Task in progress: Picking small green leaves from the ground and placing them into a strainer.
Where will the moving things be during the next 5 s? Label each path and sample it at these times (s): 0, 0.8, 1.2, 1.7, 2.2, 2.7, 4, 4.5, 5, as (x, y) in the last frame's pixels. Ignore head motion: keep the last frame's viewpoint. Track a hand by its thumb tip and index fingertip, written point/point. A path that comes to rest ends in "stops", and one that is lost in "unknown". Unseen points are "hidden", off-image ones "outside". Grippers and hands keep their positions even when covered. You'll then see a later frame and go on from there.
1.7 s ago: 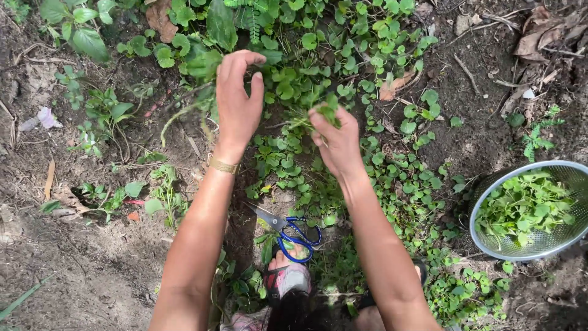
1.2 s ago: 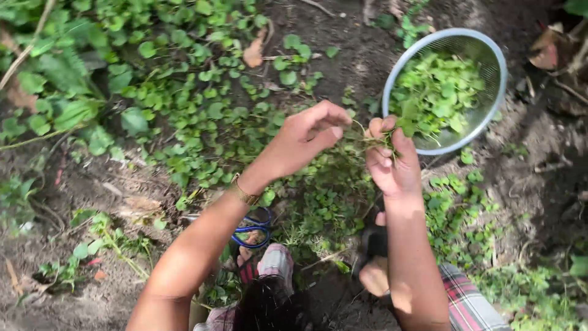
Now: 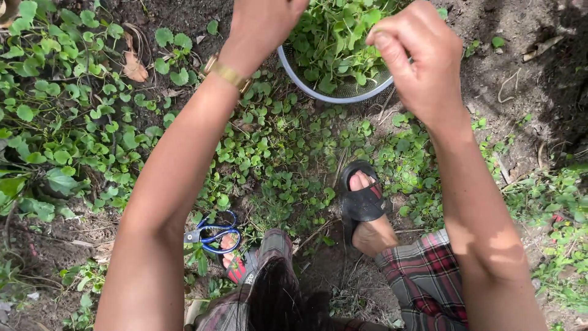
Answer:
handful of small round green leaves: hidden hidden hidden hidden (53, 193) (58, 187) hidden (137, 172) (122, 181)
left hand: outside/(288, 9) (101, 247)/(97, 255) (63, 251)/(60, 244) (44, 226)/(12, 218) (48, 205)/(21, 203) (37, 219)/(14, 216) (89, 200)/(80, 191) (71, 246)/(66, 236) (75, 235)/(64, 222)
right hand: (377, 37)/(376, 38) (167, 173)/(161, 168) (60, 188)/(40, 187) (73, 199)/(51, 187) (73, 197)/(33, 191) (57, 192)/(48, 188) (122, 180)/(103, 164) (129, 182)/(130, 178) (106, 211)/(89, 210)

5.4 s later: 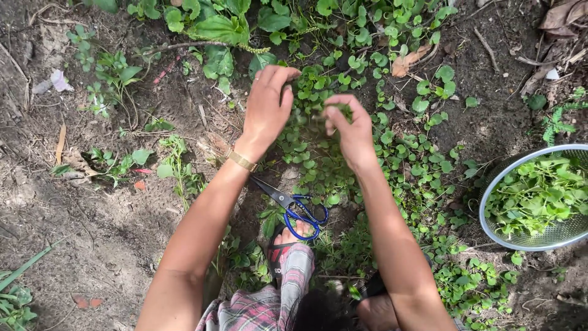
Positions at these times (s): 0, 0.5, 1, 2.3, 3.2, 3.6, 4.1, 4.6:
handful of small round green leaves: (340, 112) (343, 33) (353, 48) (326, 53) outside hidden hidden hidden
left hand: (288, 89)/(296, 74) (297, 20)/(303, 6) (315, 6)/outside (309, 42)/(310, 32) outside (493, 164)/(499, 160) (451, 138)/(465, 127) (319, 147)/(328, 144)
right hand: (327, 109)/(325, 103) (331, 33)/(337, 27) (347, 32)/(341, 34) (313, 51)/(314, 39) outside (486, 227)/(496, 217) (462, 196)/(465, 197) (382, 170)/(379, 163)

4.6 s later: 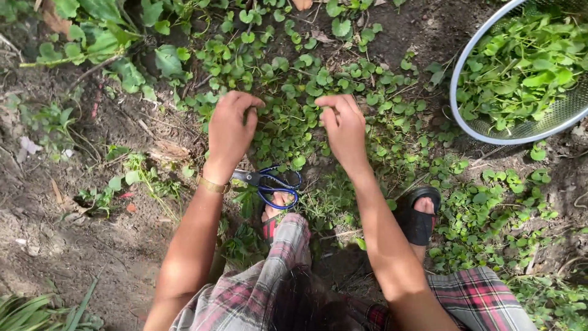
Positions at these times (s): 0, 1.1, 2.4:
left hand: (254, 110)/(260, 104) (256, 168)/(262, 164) (251, 180)/(258, 176)
right hand: (326, 108)/(319, 102) (291, 151)/(290, 137) (253, 143)/(253, 136)

